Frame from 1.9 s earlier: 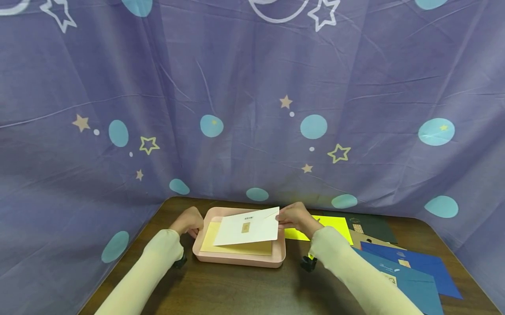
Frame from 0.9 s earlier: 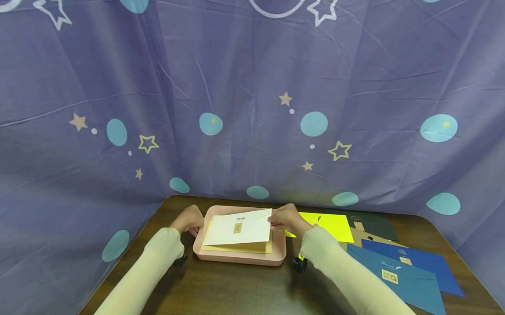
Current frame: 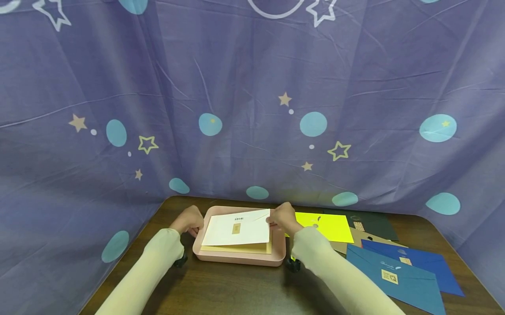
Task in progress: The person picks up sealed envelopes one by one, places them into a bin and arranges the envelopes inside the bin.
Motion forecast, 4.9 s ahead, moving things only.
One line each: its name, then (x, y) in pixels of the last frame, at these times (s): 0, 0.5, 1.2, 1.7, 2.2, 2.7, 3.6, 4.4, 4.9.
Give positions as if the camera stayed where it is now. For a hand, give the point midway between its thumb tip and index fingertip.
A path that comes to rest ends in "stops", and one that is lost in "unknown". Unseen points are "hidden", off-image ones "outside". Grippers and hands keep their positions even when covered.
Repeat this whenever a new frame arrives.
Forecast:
right hand: (262, 220) (264, 222) (265, 223) (266, 225) (268, 226) (268, 226) (286, 208) (327, 211) (338, 219)

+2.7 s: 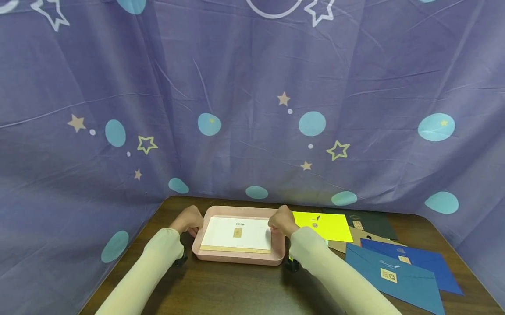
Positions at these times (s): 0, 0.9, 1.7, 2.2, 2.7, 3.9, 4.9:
right hand: (268, 226) (286, 207) (326, 210) (337, 218) (342, 221) (338, 230) (337, 231)

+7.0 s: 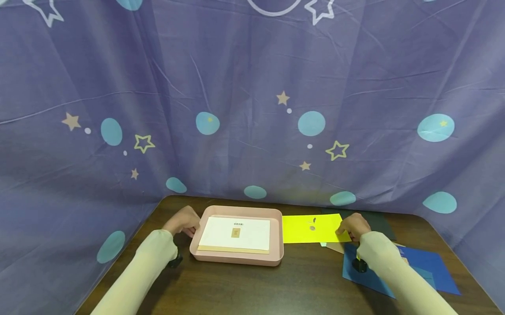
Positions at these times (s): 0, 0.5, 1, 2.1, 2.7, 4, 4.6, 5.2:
neon yellow envelope: (314, 228) (314, 228) (315, 228) (317, 228) (318, 229) (320, 227) (328, 215) (309, 210)
right hand: (337, 231) (336, 231) (340, 230) (342, 229) (343, 231) (346, 227) (355, 222) (338, 211)

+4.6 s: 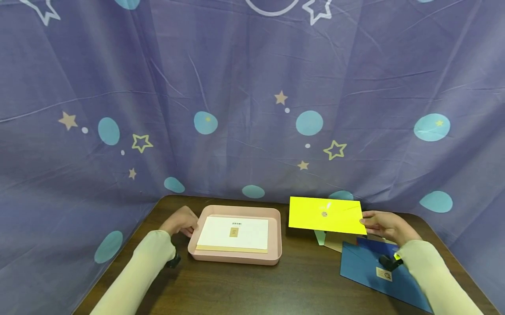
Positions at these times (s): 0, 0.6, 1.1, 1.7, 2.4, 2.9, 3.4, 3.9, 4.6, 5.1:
neon yellow envelope: (326, 214) (307, 210) (294, 214) (284, 216) (277, 221) (269, 223) (262, 224) (254, 225) (245, 227) (240, 226)
right hand: (353, 221) (336, 210) (320, 210) (308, 210) (300, 214) (293, 217) (286, 217) (278, 218) (270, 221) (265, 222)

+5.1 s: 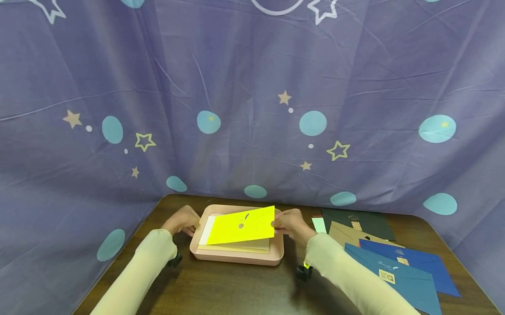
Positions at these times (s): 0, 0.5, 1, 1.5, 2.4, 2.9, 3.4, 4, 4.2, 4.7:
neon yellow envelope: (242, 226) (240, 225) (236, 227) (235, 228) (236, 230) (237, 230) stops

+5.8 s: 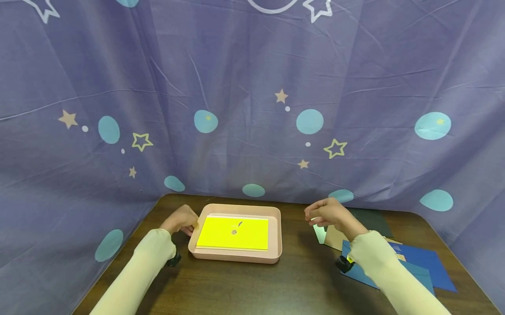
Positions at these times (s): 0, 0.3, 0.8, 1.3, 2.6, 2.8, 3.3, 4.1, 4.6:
teal blue envelope: (374, 276) (374, 276) (374, 276) (374, 276) (383, 272) stops
right hand: (300, 214) (330, 222) (364, 236) (377, 250) (379, 263) (379, 263) (379, 263) (380, 262) (384, 255)

